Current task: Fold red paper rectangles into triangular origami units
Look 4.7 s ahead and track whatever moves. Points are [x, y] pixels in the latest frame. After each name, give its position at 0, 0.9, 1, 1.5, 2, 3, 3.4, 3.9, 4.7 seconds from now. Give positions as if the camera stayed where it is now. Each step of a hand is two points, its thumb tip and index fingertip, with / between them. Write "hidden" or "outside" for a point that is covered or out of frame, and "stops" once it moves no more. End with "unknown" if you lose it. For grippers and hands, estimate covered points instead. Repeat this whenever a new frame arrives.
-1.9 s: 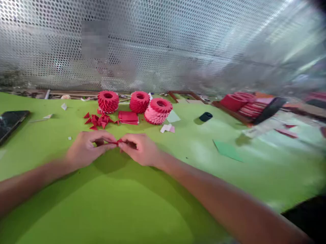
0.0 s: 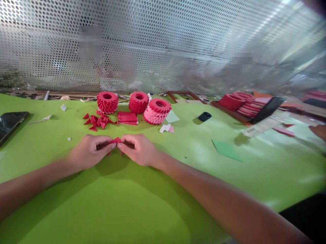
small folded red paper triangle: [117, 141] [117, 143] [116, 144] [115, 145] [115, 146] [117, 144] [116, 144] [110, 128] [108, 132]
left hand: [116, 144]/[112, 153] [115, 146]/[115, 149] [115, 147]/[115, 149] [117, 146]/[110, 155] [115, 146]/[114, 156] [116, 147]/[111, 155] [115, 145]/[108, 154] [108, 129]/[112, 132] [116, 141]/[116, 147]
right hand: [118, 145]/[123, 152] [118, 147]/[125, 154] [118, 148]/[124, 153] [116, 145]/[119, 150] [115, 145]/[120, 153] [116, 145]/[121, 153] [117, 144]/[121, 152] [123, 137]/[125, 143] [131, 121]/[130, 120]

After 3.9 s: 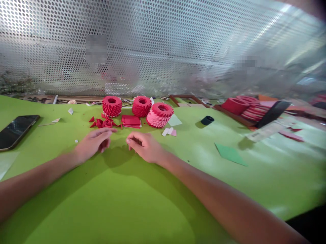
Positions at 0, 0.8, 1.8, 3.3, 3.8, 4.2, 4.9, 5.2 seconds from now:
red paper rectangle: [131, 120] [128, 120] [129, 138] [120, 144] [120, 143] [120, 143] [124, 147] [125, 145]
left hand: [112, 132]/[116, 135] [120, 144]/[120, 149] [120, 145]/[115, 127] [118, 142]/[120, 142] [117, 140]/[120, 141] [117, 141]/[120, 140] [119, 143]/[121, 146] [123, 150]/[122, 138]
right hand: [126, 140]/[128, 146] [134, 124]/[133, 123] [128, 127]/[131, 135] [124, 144]/[121, 141] [124, 142]/[121, 141] [124, 141]/[121, 141] [120, 151]/[123, 155] [122, 150]/[124, 155]

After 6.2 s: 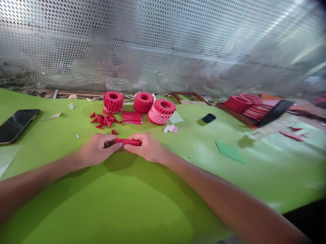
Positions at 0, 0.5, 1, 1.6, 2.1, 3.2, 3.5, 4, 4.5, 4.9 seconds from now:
red paper rectangle: [127, 142] [120, 131] [127, 137] [121, 153] [118, 152] [122, 142] [123, 143] [123, 144] [123, 145] [122, 142]
left hand: [123, 144]/[118, 152] [117, 134]/[113, 142] [114, 128]/[117, 147] [121, 141]/[117, 148] [123, 144]/[119, 150] [121, 142]/[119, 144] [120, 142]/[119, 144] [121, 143]/[118, 144] [120, 142]/[119, 143] [119, 140]/[118, 141]
right hand: [122, 147]/[126, 151] [135, 136]/[135, 138] [128, 141]/[127, 138] [126, 154]/[121, 154] [122, 155]/[119, 156] [124, 142]/[123, 141] [125, 143]/[123, 143] [126, 144]/[123, 143] [126, 144]/[123, 144] [126, 141]/[124, 140]

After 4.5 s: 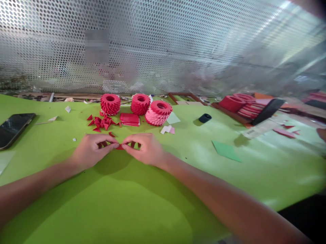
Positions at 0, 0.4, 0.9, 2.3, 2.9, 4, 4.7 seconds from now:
left hand: [117, 144]/[117, 146] [116, 142]/[116, 144] [117, 143]/[115, 145] [116, 145]/[118, 146] [116, 145]/[118, 147] [118, 145]/[112, 152] [121, 157]/[116, 158]
right hand: [123, 146]/[121, 146] [123, 143]/[121, 142] [124, 139]/[122, 141] [122, 145]/[120, 146] [121, 147]/[119, 147] [120, 152]/[117, 139] [123, 145]/[118, 142]

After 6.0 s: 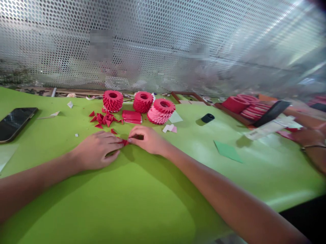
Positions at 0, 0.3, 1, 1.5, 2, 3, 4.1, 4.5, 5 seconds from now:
red paper rectangle: [125, 142] [125, 143] [124, 141] [125, 141] [127, 140] [122, 131] [117, 134] [125, 142] [125, 142]
left hand: [118, 151]/[125, 147] [121, 151]/[126, 141] [122, 152]/[127, 146] [121, 151]/[126, 147] [121, 151]/[125, 146] [121, 139]/[119, 145] [117, 133]/[114, 141] [118, 150]/[125, 146] [118, 150]/[125, 145]
right hand: [127, 140]/[128, 140] [127, 139]/[128, 139] [128, 139]/[128, 138] [127, 140]/[128, 138] [132, 134]/[128, 132] [121, 140]/[124, 142] [127, 139]/[125, 140] [131, 144]/[128, 144] [128, 143]/[127, 143]

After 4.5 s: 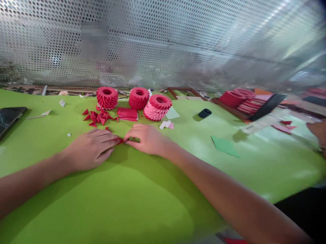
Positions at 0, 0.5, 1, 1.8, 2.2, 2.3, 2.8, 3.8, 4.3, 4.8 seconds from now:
right hand: [127, 142]/[124, 143] [124, 141]/[123, 141] [121, 138]/[124, 139] [124, 140]/[123, 139] [124, 140]/[124, 139] [123, 139]/[123, 139] [122, 139]/[124, 139] [121, 139]/[125, 137] [119, 139]/[124, 135] [123, 139]/[120, 132]

